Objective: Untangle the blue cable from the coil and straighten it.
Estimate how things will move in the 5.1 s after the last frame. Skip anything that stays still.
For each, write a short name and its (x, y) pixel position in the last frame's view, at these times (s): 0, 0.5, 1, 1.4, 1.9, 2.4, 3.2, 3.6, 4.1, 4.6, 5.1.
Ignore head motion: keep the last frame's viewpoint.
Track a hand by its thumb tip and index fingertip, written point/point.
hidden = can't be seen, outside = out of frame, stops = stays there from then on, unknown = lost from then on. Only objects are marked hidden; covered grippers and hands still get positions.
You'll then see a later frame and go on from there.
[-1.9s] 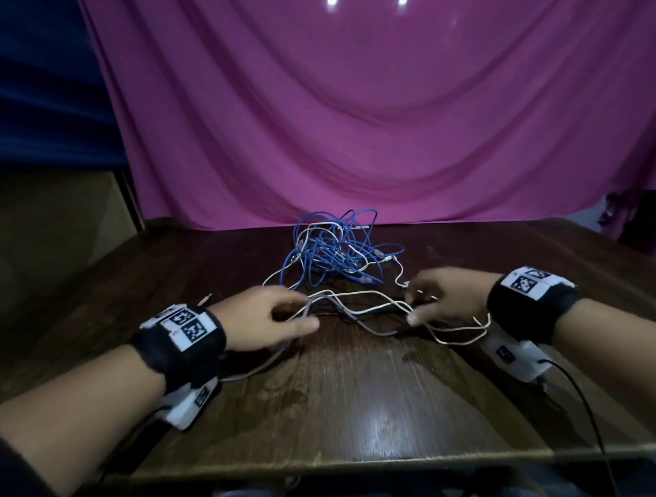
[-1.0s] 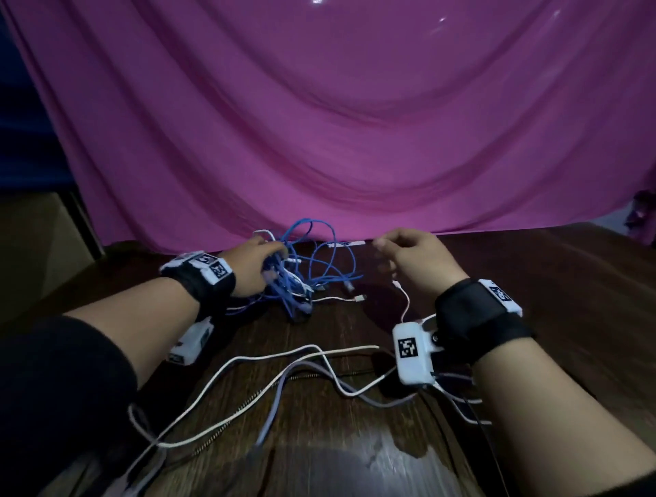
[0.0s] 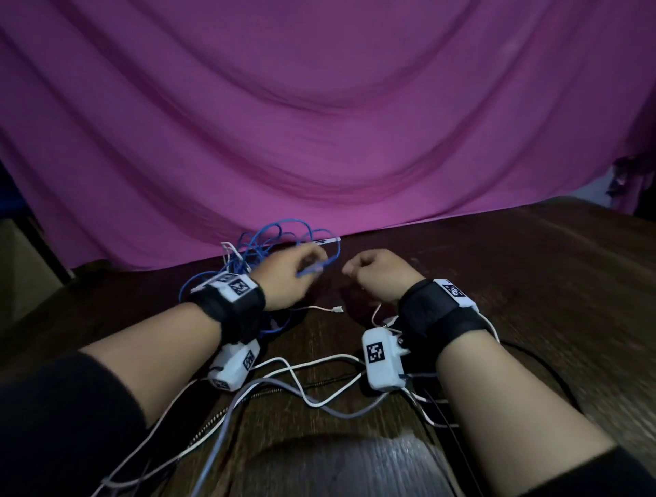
tangled blue cable: (269, 258) (277, 280) (279, 281) (272, 283) (276, 282) (290, 290) (291, 306) (287, 306) (283, 308) (275, 306) (284, 305)
white USB cable: (302, 306) (282, 308) (285, 316) (286, 318) (285, 257) (291, 255) (287, 254) (290, 263) (287, 261) (256, 274) (287, 250)
left hand: (317, 271)/(324, 265) (281, 279)/(282, 233) (241, 307)/(268, 306) (261, 312)/(271, 307) (259, 265)/(266, 271) (277, 272)/(285, 279) (282, 257)/(283, 256) (275, 263)/(271, 275) (274, 252)/(266, 294) (228, 234)/(248, 243) (276, 257)/(289, 266)
right hand: (352, 271)/(345, 277) (320, 339)/(330, 335) (330, 348)/(329, 340) (336, 322)/(334, 327) (347, 244)/(349, 253) (313, 253)/(307, 251) (299, 255)/(301, 257) (302, 261)/(305, 265) (311, 260)/(308, 265) (305, 258)/(312, 258) (297, 213)/(291, 229)

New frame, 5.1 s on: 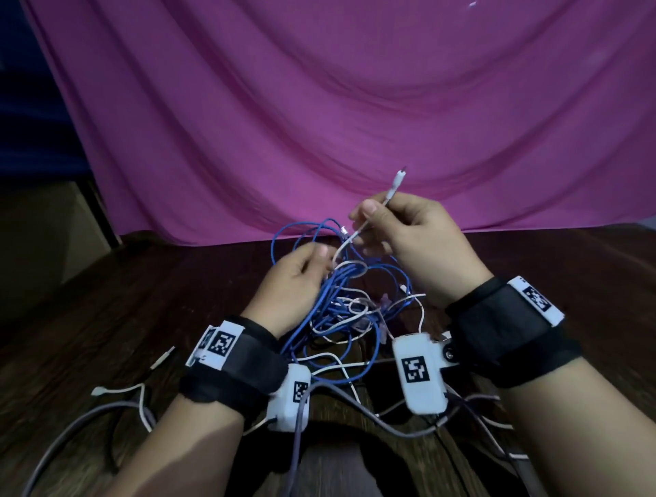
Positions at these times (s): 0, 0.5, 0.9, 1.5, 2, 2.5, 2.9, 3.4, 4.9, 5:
tangled blue cable: (336, 299) (334, 301) (346, 297) (335, 298) (338, 302) (356, 292) (253, 237) (336, 281) (298, 270) (305, 265)
white USB cable: (348, 244) (355, 255) (359, 249) (356, 250) (345, 239) (380, 199) (344, 206) (330, 233) (318, 272) (319, 269)
left hand: (332, 249)/(343, 260) (333, 258)/(335, 273) (331, 258)/(323, 274) (309, 251)/(302, 267) (337, 265)/(333, 277) (374, 327)/(366, 300) (290, 261)/(261, 249) (360, 291)/(356, 276) (276, 258)/(300, 266) (288, 255)/(303, 266)
right hand: (366, 207)/(356, 222) (357, 274)/(364, 268) (389, 245)/(398, 238) (431, 192)/(427, 187) (356, 227)/(351, 225) (402, 162)/(394, 163) (407, 180)/(404, 184) (329, 232)/(322, 235) (364, 253)/(360, 258) (353, 251)/(350, 249)

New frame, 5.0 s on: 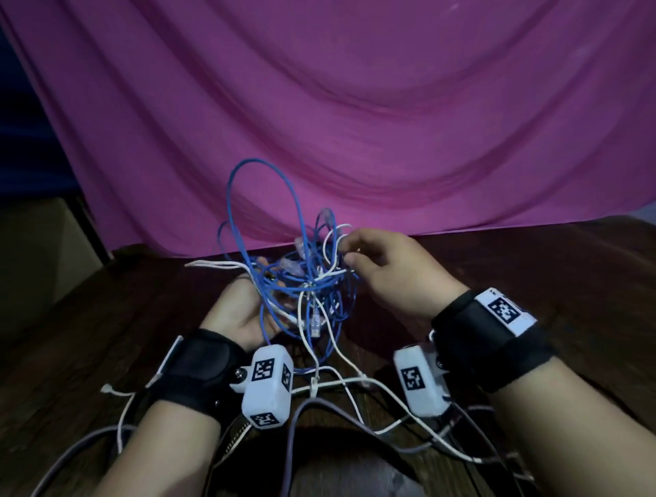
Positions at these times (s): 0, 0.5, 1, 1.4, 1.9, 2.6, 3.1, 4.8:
tangled blue cable: (297, 277) (315, 284) (323, 294) (322, 314) (317, 317) (317, 317) (316, 309) (312, 272)
white USB cable: (313, 279) (317, 261) (350, 220) (337, 213) (334, 250) (288, 202) (340, 157) (211, 220)
left hand: (281, 265)/(296, 276) (278, 265)/(305, 267) (211, 234)/(200, 202) (296, 272)/(298, 282) (284, 228)/(289, 221) (201, 242)/(219, 237) (287, 232)/(292, 218) (237, 226)/(268, 234)
right hand: (346, 259)/(343, 257) (348, 265)/(359, 267) (384, 219)/(384, 226) (398, 170)/(391, 181) (340, 210)/(347, 204) (375, 279)/(395, 283) (368, 212)/(342, 206) (341, 267)/(337, 270)

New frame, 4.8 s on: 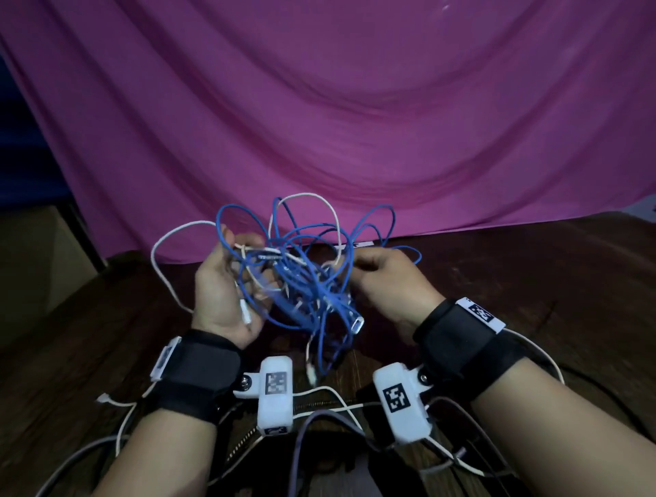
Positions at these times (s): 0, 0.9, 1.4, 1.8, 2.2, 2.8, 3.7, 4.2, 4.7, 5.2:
tangled blue cable: (308, 275) (323, 276) (315, 282) (321, 301) (368, 291) (369, 318) (386, 306) (386, 306) (364, 278) (345, 268)
white USB cable: (205, 225) (210, 266) (199, 275) (245, 236) (192, 205) (210, 208) (347, 381) (388, 382) stops
thin white USB cable: (308, 197) (321, 211) (306, 220) (318, 243) (330, 263) (339, 273) (360, 294) (360, 294) (343, 272) (329, 261)
bunch of grey and white cables: (328, 413) (328, 413) (328, 413) (328, 413) (328, 413) (328, 413) (328, 413) (328, 413) (356, 423) (337, 448)
left hand: (231, 231)/(263, 238) (246, 250)/(262, 247) (220, 255)/(241, 251) (300, 230)/(314, 253) (136, 199)/(177, 195) (242, 186)/(273, 195) (88, 399)/(86, 416) (317, 322)/(306, 316) (363, 453)/(349, 365) (348, 356)/(340, 353)
right hand: (336, 269)/(332, 272) (372, 269)/(356, 230) (400, 222)/(397, 209) (304, 281)/(298, 241) (397, 258)/(399, 257) (291, 283)/(286, 275) (636, 303)/(646, 298) (430, 290)/(442, 263) (379, 255)/(394, 257) (374, 251)/(384, 234)

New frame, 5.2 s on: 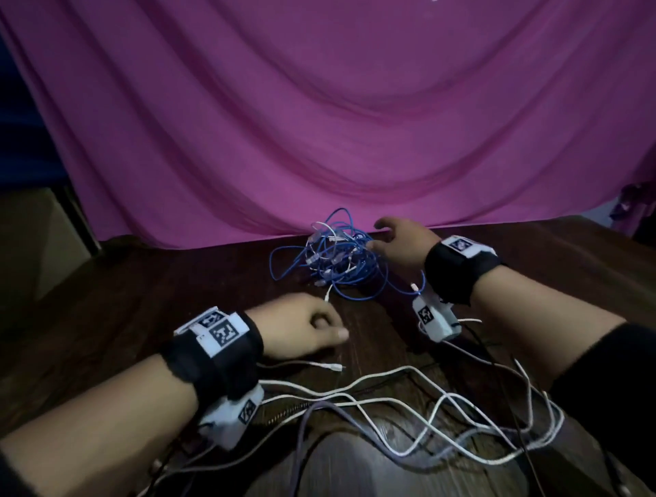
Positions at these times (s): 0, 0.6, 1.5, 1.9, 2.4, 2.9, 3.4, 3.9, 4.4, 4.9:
tangled blue cable: (341, 258) (347, 252) (342, 273) (352, 277) (348, 279) (377, 286) (369, 283) (364, 280) (351, 286) (372, 280)
thin white USB cable: (330, 251) (342, 237) (341, 246) (366, 245) (390, 240) (363, 259) (307, 186) (361, 145) (329, 180) (343, 223)
left hand: (347, 333)/(339, 332) (347, 264)/(337, 277) (318, 273)/(322, 274) (344, 276)/(350, 274) (301, 248)/(302, 251) (356, 238)/(366, 251) (238, 167)/(262, 181) (317, 216)/(331, 222) (317, 207)/(323, 233) (261, 217)/(281, 238)
right hand: (368, 244)/(377, 228) (391, 256)/(392, 258) (376, 261)/(374, 270) (372, 267)/(372, 267) (411, 220)/(409, 219) (357, 243)/(357, 254) (386, 235)/(396, 250) (375, 198)/(370, 220) (337, 263)/(331, 252) (416, 226)/(411, 234)

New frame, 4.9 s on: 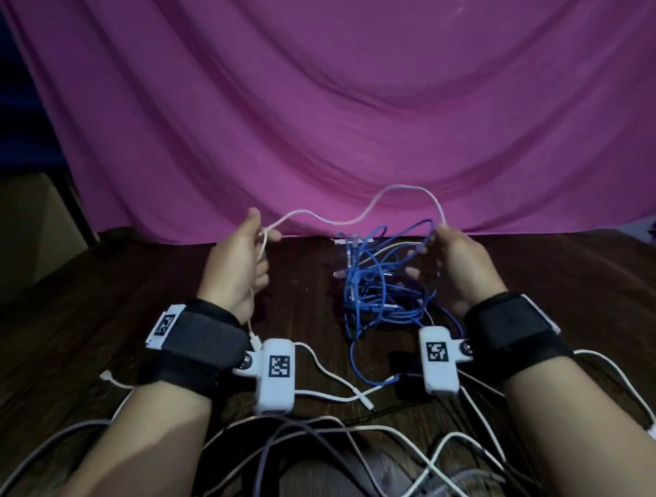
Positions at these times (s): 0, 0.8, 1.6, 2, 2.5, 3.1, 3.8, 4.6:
tangled blue cable: (379, 289) (387, 292) (379, 284) (364, 285) (367, 295) stops
thin white USB cable: (348, 221) (417, 240) (404, 201) (376, 179) (366, 174) (366, 218) (355, 259) (339, 241)
left hand: (256, 210)/(278, 235) (355, 279)/(365, 275) (344, 232)/(350, 238) (315, 237)/(318, 247) (292, 205)/(291, 225) (258, 228)/(274, 214) (353, 253)/(351, 248) (298, 237)/(302, 238)
right hand: (433, 230)/(427, 238) (443, 261)/(426, 256) (449, 259)/(446, 255) (429, 235)/(416, 244) (444, 200)/(430, 208) (496, 223)/(494, 199) (355, 249)/(360, 250) (397, 202)/(392, 205)

